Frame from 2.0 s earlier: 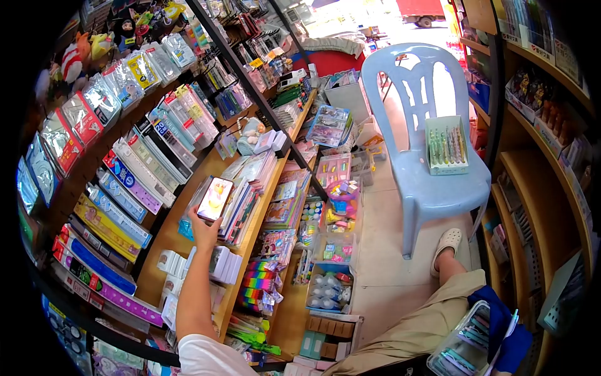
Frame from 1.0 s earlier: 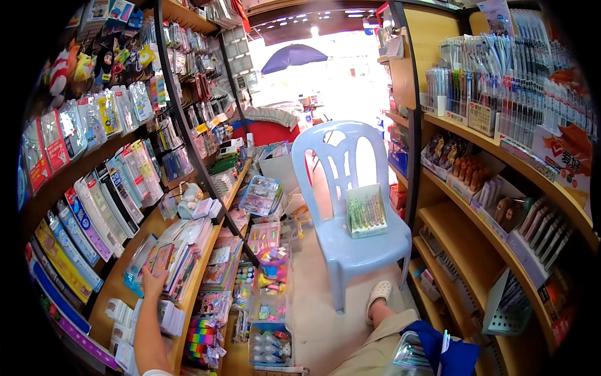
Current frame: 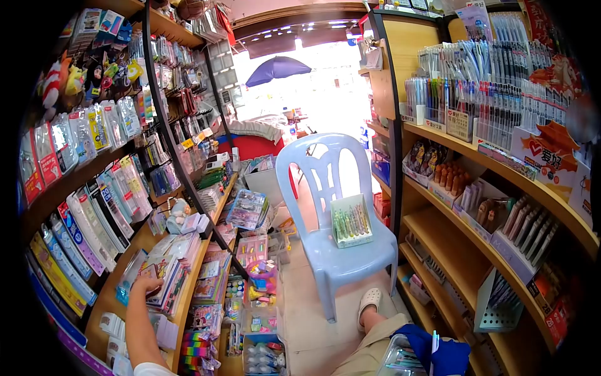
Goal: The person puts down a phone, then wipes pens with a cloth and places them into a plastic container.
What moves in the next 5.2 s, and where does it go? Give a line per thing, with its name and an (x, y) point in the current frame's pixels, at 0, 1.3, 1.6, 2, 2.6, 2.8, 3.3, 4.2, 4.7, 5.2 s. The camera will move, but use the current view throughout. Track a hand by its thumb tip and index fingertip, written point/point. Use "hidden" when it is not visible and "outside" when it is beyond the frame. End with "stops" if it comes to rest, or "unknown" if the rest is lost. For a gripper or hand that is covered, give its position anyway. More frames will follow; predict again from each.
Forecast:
blue cloth: (438, 350) (456, 349) (456, 346) (458, 347) (451, 351) stops
lilac pen with mint clip: (434, 348) (443, 341) (434, 334) (434, 338) (434, 335) (434, 338) (435, 340) (436, 341) (434, 339) (432, 338)
left hand: (163, 283)/(151, 279) (446, 328)/(446, 330) (436, 319)/(435, 324) (434, 322)/(433, 326) (437, 326)/(430, 331) (437, 328)/(430, 333) (437, 328)/(431, 332) (439, 331)/(432, 335) (433, 326)/(430, 330) (432, 324)/(427, 329)
right hand: (437, 340)/(439, 341) (445, 343)/(445, 346) (450, 343)/(447, 342) (448, 343)/(444, 345) (434, 348)/(443, 348) (436, 349)/(443, 350) (448, 345)/(445, 350) (445, 344)/(443, 348) (449, 341)/(439, 353) (438, 349)/(439, 350)

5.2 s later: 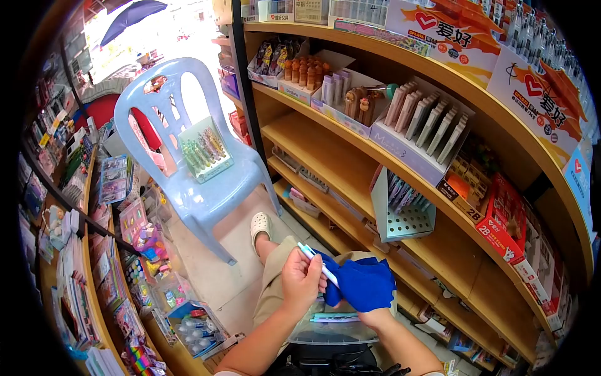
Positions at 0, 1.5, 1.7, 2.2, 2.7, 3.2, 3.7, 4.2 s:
blue cloth: (361, 283) (363, 283) (365, 281) (370, 279) (370, 286) (372, 277) (368, 284) (372, 278)
lilac pen with mint clip: (327, 272) (334, 274) (335, 277) (335, 274) (330, 270) (334, 277) (328, 272) (335, 283)
left hand: (319, 254)/(315, 261) (330, 263)/(327, 269) (331, 268)/(331, 268) (342, 271)/(339, 271) (338, 265)/(334, 268) (341, 273)/(337, 277) (336, 268)/(333, 272) (344, 283)/(340, 282)
right hand: (341, 284)/(343, 284) (349, 284)/(350, 285) (353, 280)/(349, 282) (353, 274)/(350, 285) (353, 284)/(351, 282) (354, 271)/(350, 290) (350, 288)/(352, 287) (350, 280)/(348, 292)

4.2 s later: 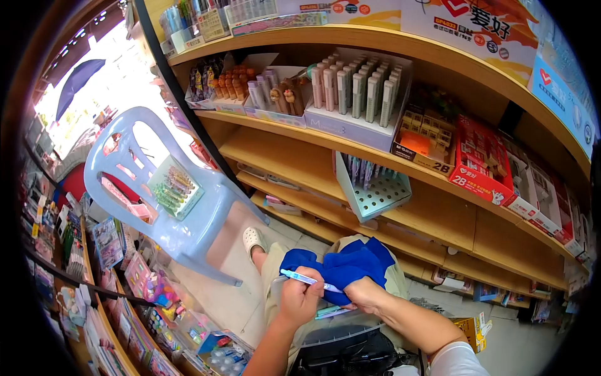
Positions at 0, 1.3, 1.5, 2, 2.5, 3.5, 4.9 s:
lilac pen with mint clip: (311, 281) (303, 278) (301, 277) (299, 272) (309, 280) (318, 290) (309, 284)
left hand: (319, 279)/(317, 279) (303, 274)/(306, 273) (299, 271)/(301, 270) (312, 267)/(313, 284) (323, 277)/(320, 292) (333, 289)/(330, 293) (319, 278)/(318, 296)

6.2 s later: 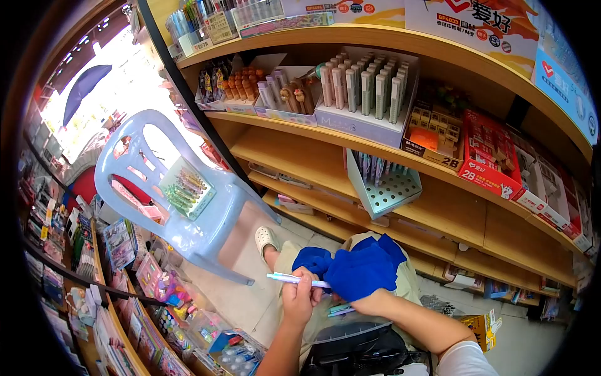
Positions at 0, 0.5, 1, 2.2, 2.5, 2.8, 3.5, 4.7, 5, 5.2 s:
blue cloth: (359, 269) (361, 266) (358, 264) (345, 265) (346, 268) (308, 263) stops
lilac pen with mint clip: (303, 281) (313, 284) (308, 285) (289, 284) (290, 281) (287, 276) (300, 247) (339, 246) (330, 261) (336, 258)
left hand: (307, 272)/(312, 286) (327, 278)/(328, 291) (312, 278)/(316, 287) (282, 274)/(291, 292) (286, 270)/(293, 287) (285, 266)/(291, 284) (320, 265)/(324, 262) (335, 275)/(340, 278) (312, 265)/(332, 288) (312, 265)/(336, 284)
right hand: (331, 288)/(329, 282) (337, 284)/(335, 281) (336, 269)/(337, 281) (347, 278)/(337, 295) (348, 295)/(344, 296) (350, 307)/(353, 303) (328, 273)/(324, 289) (332, 244)/(334, 248) (321, 258)/(325, 259) (330, 250)/(334, 253)

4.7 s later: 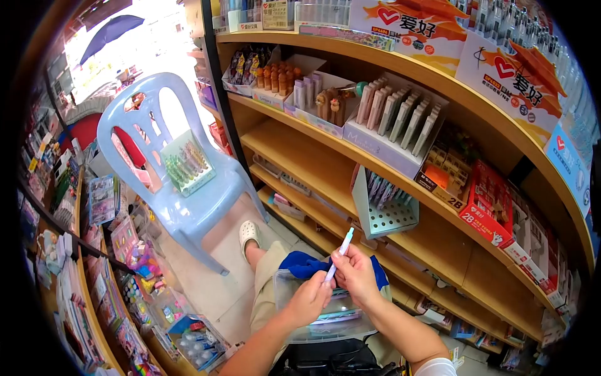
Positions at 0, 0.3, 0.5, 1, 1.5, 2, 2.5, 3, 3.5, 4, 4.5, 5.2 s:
lilac pen with mint clip: (339, 257) (329, 269) (335, 267) (344, 259) (345, 259) (336, 267) (339, 265) (341, 261) (329, 260) (300, 266) (269, 257) (253, 256)
left hand: (329, 283)/(332, 287) (309, 270)/(323, 296) (310, 270)/(328, 292) (335, 283)/(337, 293) (335, 283)/(340, 291) (319, 271)/(326, 291) (321, 272)/(327, 291) (320, 273)/(327, 288) (311, 279)/(314, 288) (278, 265)/(295, 283) (254, 272)/(262, 285) (248, 281)/(251, 280)
right hand: (335, 253)/(335, 257) (323, 264)/(326, 267) (332, 259)/(334, 263) (333, 256)/(339, 258) (337, 256)/(344, 259) (327, 265)/(334, 266) (329, 265)/(335, 265) (333, 262)/(334, 260) (318, 262)/(320, 263) (296, 266)/(295, 267) (256, 264)/(255, 265) (246, 260)/(245, 264)

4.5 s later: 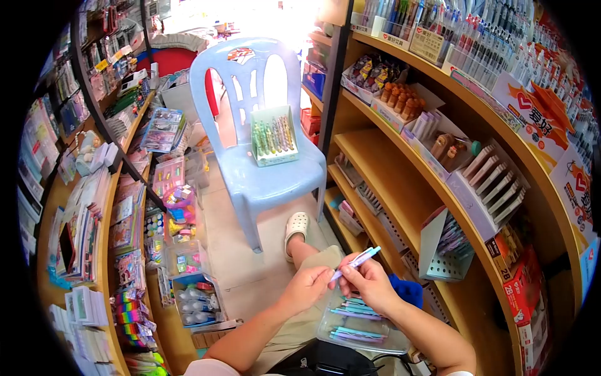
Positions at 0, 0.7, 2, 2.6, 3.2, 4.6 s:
lilac pen with mint clip: (355, 264) (333, 256) (355, 247) (347, 244) (298, 247) (370, 284)
left hand: (332, 272)/(331, 286) (317, 278)/(318, 277) (324, 266)/(325, 283) (318, 253)/(319, 260) (279, 230)/(287, 239) (376, 290)/(376, 288)
right hand: (344, 267)/(339, 267) (328, 258)/(323, 261) (351, 249)/(340, 256) (334, 259)/(329, 266) (320, 269)/(320, 270) (463, 264)/(464, 259)

